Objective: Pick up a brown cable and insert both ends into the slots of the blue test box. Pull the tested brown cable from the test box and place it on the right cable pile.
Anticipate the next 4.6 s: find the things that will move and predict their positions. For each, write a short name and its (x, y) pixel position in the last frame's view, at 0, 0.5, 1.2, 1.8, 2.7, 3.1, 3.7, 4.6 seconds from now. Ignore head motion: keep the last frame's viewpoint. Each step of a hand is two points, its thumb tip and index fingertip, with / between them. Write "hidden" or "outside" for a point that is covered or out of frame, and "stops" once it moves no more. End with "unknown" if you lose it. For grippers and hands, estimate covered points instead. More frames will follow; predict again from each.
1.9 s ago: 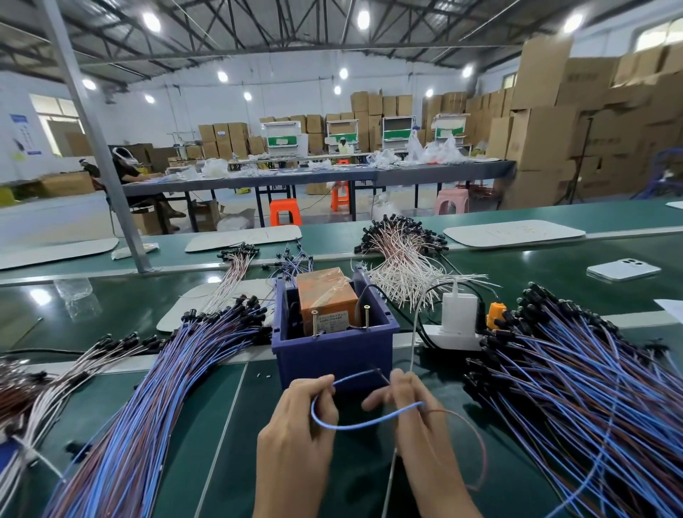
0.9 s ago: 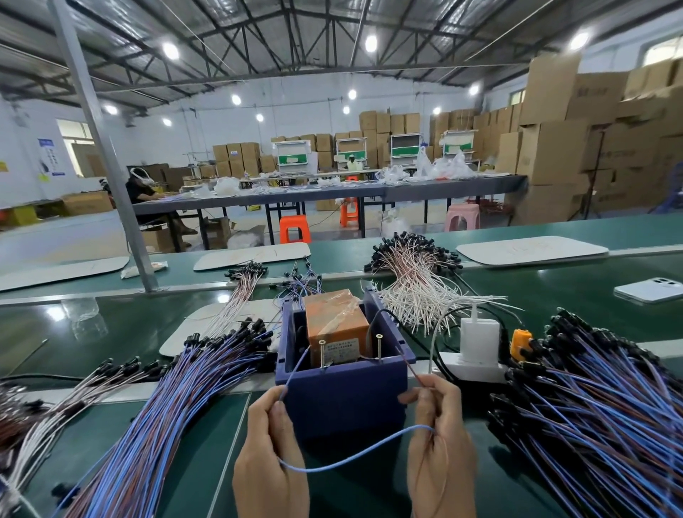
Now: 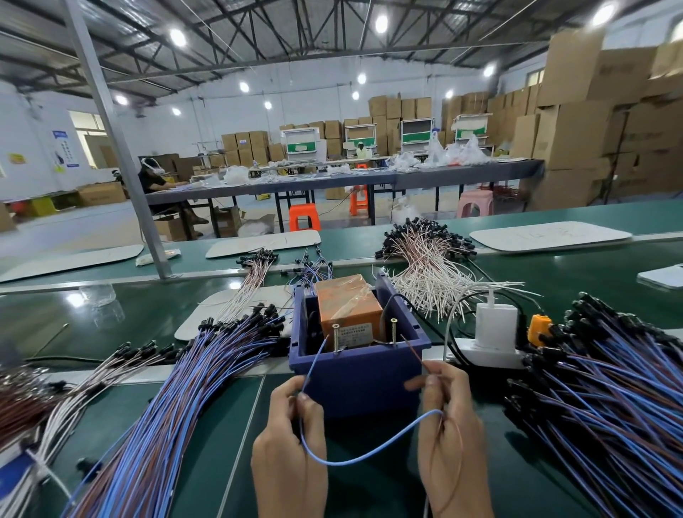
blue and brown cable with black tip: (350, 461) (350, 460) (349, 460) (350, 461) (345, 463) (333, 461) (398, 458) outside
left hand: (308, 397)/(317, 386) (309, 397)/(318, 388) (308, 397)/(317, 393) (310, 398)/(319, 394) (297, 394)/(307, 385) (269, 411)/(276, 396) (372, 440)/(378, 423) (598, 249)/(617, 263)
right hand: (429, 381)/(418, 372) (433, 377)/(418, 370) (431, 381)/(418, 371) (430, 381)/(417, 374) (433, 389)/(418, 384) (413, 420)/(395, 387) (456, 400)/(428, 379) outside

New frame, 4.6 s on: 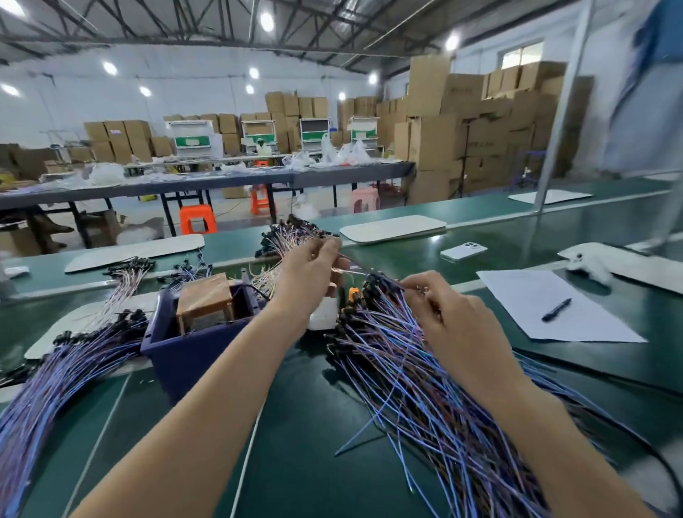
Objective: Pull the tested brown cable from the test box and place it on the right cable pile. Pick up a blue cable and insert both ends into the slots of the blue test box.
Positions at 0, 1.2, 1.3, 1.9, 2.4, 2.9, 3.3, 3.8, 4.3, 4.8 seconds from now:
blue and brown cable with black tip: hidden hidden hidden hidden hidden hidden hidden hidden (22, 330) (238, 375)
left hand: (333, 241)/(343, 249) (120, 404)/(139, 402) (110, 395)/(130, 394) (38, 378)/(47, 371) (40, 373)/(51, 393) (28, 378)/(25, 385) (19, 376)/(28, 366) (32, 374)/(34, 391) (41, 316)/(54, 318) (215, 374)/(225, 371)
right hand: (408, 291)/(401, 291) (178, 398)/(168, 401) (182, 397)/(175, 399) (190, 392)/(181, 397) (193, 390)/(184, 393) (195, 388)/(184, 392) (195, 388)/(185, 391) (197, 386)/(187, 389) (192, 373)/(198, 339) (266, 344)/(256, 330)

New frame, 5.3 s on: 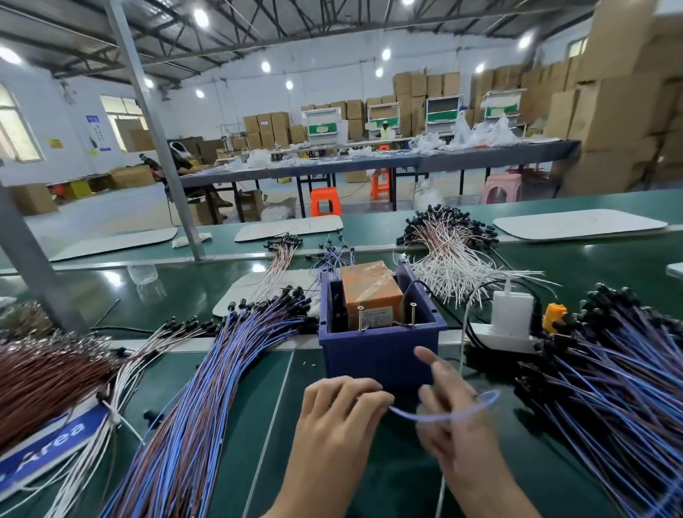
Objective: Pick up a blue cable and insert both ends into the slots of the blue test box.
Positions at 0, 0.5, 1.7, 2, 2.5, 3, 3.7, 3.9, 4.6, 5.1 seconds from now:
blue and brown cable with black tip: (427, 418) (401, 454) (369, 491) (375, 479) (378, 452) (378, 456) (378, 458) (378, 459) (378, 458) (378, 453)
left hand: (383, 398)/(388, 394) (380, 404)/(382, 398) (361, 391)/(366, 392) (334, 371)/(334, 374) (333, 356)/(334, 349) (341, 357)/(340, 352) (342, 354)/(343, 354) (343, 358)/(343, 354) (345, 359)/(345, 355) (334, 357)/(337, 356)
right hand: (435, 362)/(411, 353) (383, 397)/(369, 374) (369, 402)/(364, 403) (424, 368)/(419, 370) (437, 356)/(429, 352) (429, 360)/(421, 360) (427, 358)/(421, 364) (427, 358)/(419, 364) (425, 357)/(419, 362) (442, 359)/(433, 358)

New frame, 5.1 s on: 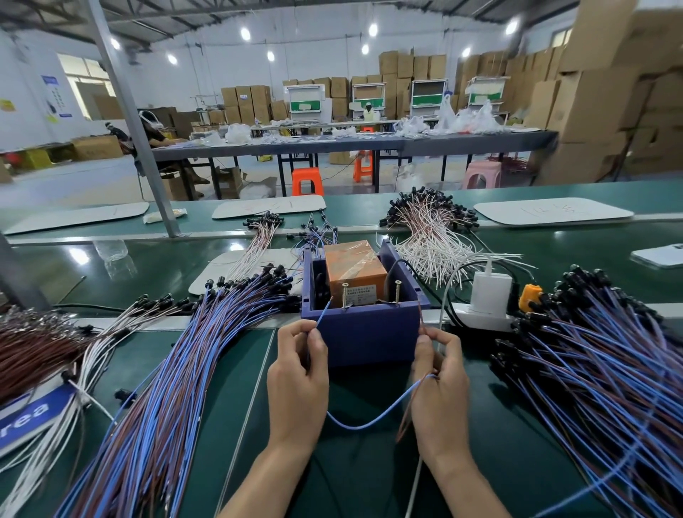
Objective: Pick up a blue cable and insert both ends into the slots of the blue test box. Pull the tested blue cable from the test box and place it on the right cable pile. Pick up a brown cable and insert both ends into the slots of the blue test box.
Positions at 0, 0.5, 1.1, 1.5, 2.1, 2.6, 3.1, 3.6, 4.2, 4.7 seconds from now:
blue and brown cable with black tip: (360, 426) (350, 456) (510, 345) outside hidden hidden hidden hidden hidden hidden
blue and brown cable with black tip: hidden hidden hidden hidden hidden hidden hidden hidden (181, 269) (291, 393)
left hand: (318, 334)/(321, 332) (267, 357)/(263, 333) (501, 281)/(501, 291) (613, 194)/(620, 201) (523, 321)/(543, 319) (250, 358)/(275, 359) (189, 329)/(190, 343) (194, 327)/(212, 307) (184, 270)/(188, 255) (389, 375)/(412, 369)
right hand: (425, 335)/(415, 335) (410, 369)/(404, 350) (533, 266)/(522, 224) outside outside/(660, 342) (363, 380)/(349, 378) (371, 376)/(361, 374) (375, 371)/(366, 370) (378, 368)/(366, 365) (408, 357)/(410, 333)

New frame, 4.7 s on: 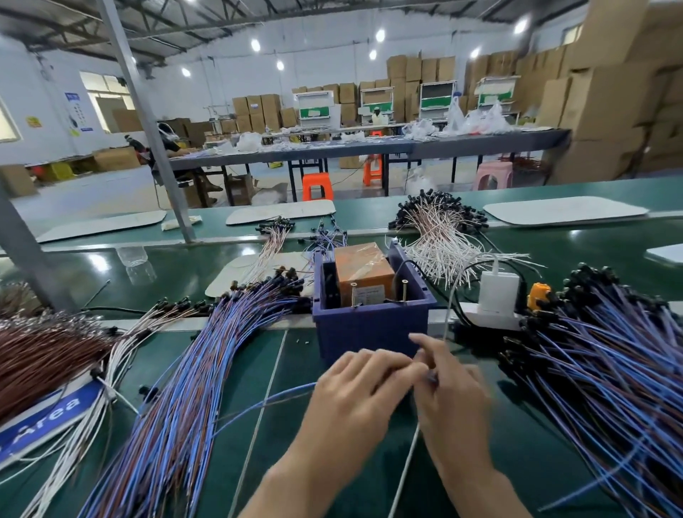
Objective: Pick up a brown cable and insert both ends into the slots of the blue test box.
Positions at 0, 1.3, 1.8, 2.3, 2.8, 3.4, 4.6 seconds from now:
blue and brown cable with black tip: (304, 388) (468, 455) (426, 426) (414, 472) (409, 479) (400, 452) (391, 421)
left hand: (397, 369)/(419, 364) (396, 386)/(401, 377) (361, 382)/(380, 373) (361, 358)/(369, 353) (361, 360)/(370, 353) (328, 344)/(334, 347) (335, 326)/(335, 317)
right hand: (415, 355)/(417, 330) (385, 362)/(371, 344) (388, 357)/(385, 341) (375, 364)/(365, 355) (366, 367)/(357, 356) (395, 349)/(392, 351) (420, 328)/(420, 332)

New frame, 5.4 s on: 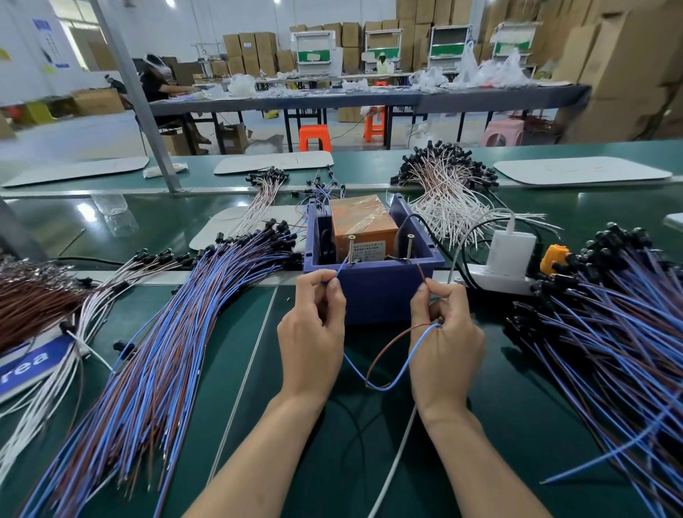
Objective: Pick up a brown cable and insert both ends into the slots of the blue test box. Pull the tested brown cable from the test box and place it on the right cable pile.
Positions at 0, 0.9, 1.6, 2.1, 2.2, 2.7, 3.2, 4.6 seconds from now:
blue and brown cable with black tip: (384, 388) (383, 389) (383, 389) (381, 388) (380, 391) (353, 423) (434, 366) hidden
left hand: (335, 283)/(336, 281) (337, 285)/(337, 281) (337, 284)/(336, 281) (331, 283)/(330, 278) (329, 284)/(328, 278) (289, 322)/(302, 313) (444, 382)/(434, 369) outside
right hand: (422, 290)/(423, 294) (419, 288)/(419, 290) (421, 289)/(422, 291) (421, 290)/(421, 293) (419, 291)/(420, 295) (409, 312)/(394, 306) (431, 320)/(423, 301) outside

